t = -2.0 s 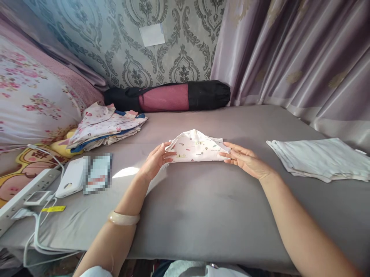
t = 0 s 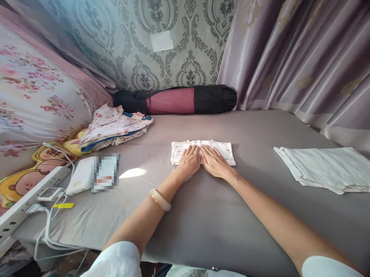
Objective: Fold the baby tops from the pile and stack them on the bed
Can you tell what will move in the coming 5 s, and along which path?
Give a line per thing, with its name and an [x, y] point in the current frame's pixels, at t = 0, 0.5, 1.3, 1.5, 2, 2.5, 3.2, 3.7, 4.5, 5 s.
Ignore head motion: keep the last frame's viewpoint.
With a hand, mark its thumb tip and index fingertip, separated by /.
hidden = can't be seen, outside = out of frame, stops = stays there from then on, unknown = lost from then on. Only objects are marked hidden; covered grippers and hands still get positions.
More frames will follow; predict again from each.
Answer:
left hand: [200, 156]/[199, 148] [200, 151]/[199, 145] [200, 153]/[199, 147] [198, 151]/[196, 144] [197, 152]/[192, 145] [191, 150]/[183, 145] [185, 150]/[177, 144] [182, 148]/[175, 142] [169, 140]/[170, 141] [164, 141]/[165, 142]
right hand: [203, 157]/[200, 147] [203, 152]/[200, 145] [204, 153]/[201, 145] [207, 152]/[205, 143] [207, 153]/[207, 145] [210, 152]/[211, 144] [218, 150]/[221, 143] [222, 148]/[225, 142] [207, 148]/[209, 141] [204, 148]/[207, 142]

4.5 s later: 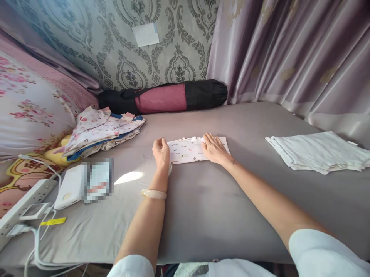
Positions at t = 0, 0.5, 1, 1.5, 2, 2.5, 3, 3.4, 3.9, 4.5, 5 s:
left hand: [164, 139]/[165, 140] [159, 141]/[160, 142] [158, 141]/[160, 142] [158, 142]/[160, 142] [158, 142]/[160, 142] [158, 141]/[160, 142] [155, 142]/[156, 142] [155, 143]/[156, 142] [183, 143]/[183, 139] [188, 149]/[191, 144] [192, 150]/[192, 143]
right hand: [203, 144]/[204, 136] [201, 144]/[202, 138] [191, 146]/[192, 139] [183, 148]/[185, 139] [181, 148]/[184, 140] [175, 149]/[178, 141] [168, 150]/[170, 141] [166, 151]/[168, 143] [188, 147]/[188, 138] [192, 149]/[189, 141] [198, 147]/[198, 140]

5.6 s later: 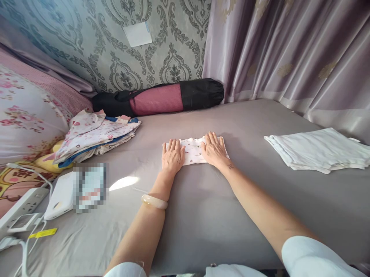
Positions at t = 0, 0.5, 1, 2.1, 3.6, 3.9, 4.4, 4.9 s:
left hand: [183, 147]/[180, 141] [183, 148]/[180, 143] [176, 146]/[176, 141] [174, 144]/[173, 141] [168, 163]/[177, 162] [181, 155]/[180, 160] [192, 163]/[189, 158] [192, 148]/[192, 141]
right hand: [203, 143]/[206, 135] [203, 144]/[206, 138] [212, 142]/[208, 138] [214, 140]/[212, 138] [228, 155]/[218, 155] [213, 152]/[212, 156] [201, 159]/[199, 158] [196, 149]/[193, 140]

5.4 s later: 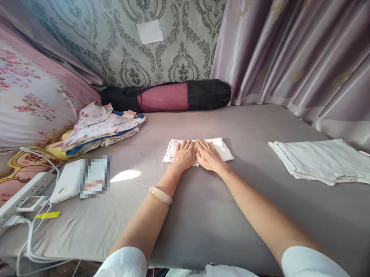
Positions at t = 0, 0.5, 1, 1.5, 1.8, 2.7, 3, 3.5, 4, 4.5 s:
left hand: [195, 149]/[195, 143] [196, 149]/[193, 143] [192, 148]/[189, 142] [189, 147]/[186, 141] [187, 147]/[184, 142] [171, 149]/[167, 147] [170, 149]/[168, 152] [168, 148]/[168, 151] [166, 149]/[167, 149] [163, 148]/[165, 148]
right hand: [198, 151]/[196, 142] [201, 150]/[200, 142] [205, 149]/[205, 141] [207, 147]/[209, 140] [208, 147]/[210, 141] [215, 147]/[217, 139] [207, 148]/[209, 140] [201, 147]/[203, 140] unknown

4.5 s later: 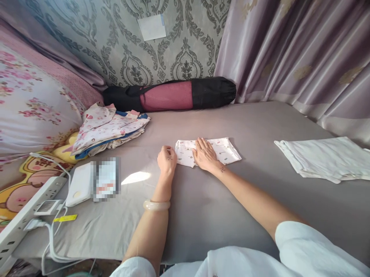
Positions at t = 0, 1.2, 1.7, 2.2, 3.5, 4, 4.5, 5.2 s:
left hand: [170, 149]/[172, 149] [168, 149]/[169, 147] [164, 148]/[166, 147] [162, 147]/[163, 146] [184, 152]/[188, 148] [196, 157]/[198, 150] [201, 161]/[200, 151] [202, 162]/[199, 151]
right hand: [193, 149]/[196, 141] [181, 150]/[184, 141] [176, 150]/[180, 141] [171, 152]/[174, 144] [191, 151]/[192, 143] [199, 149]/[203, 141] [205, 151]/[206, 142] [212, 150]/[215, 141]

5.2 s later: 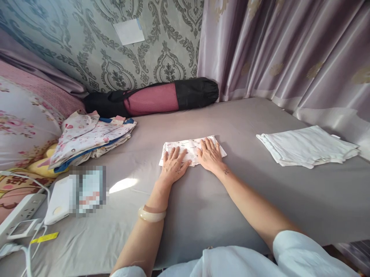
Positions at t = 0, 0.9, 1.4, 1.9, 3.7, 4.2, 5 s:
white baby top with small print: [192, 151] [192, 151] [192, 152] [190, 153] [307, 141] [295, 144] [290, 147]
left hand: [189, 161]/[186, 150] [179, 155]/[175, 148] [166, 150]/[164, 154] [172, 152]/[166, 154] [285, 140]/[279, 141] [280, 145]/[273, 145] [265, 162]/[258, 159]
right hand: [199, 149]/[201, 140] [205, 145]/[208, 139] [218, 140]/[218, 144] [213, 146]/[214, 148] unknown

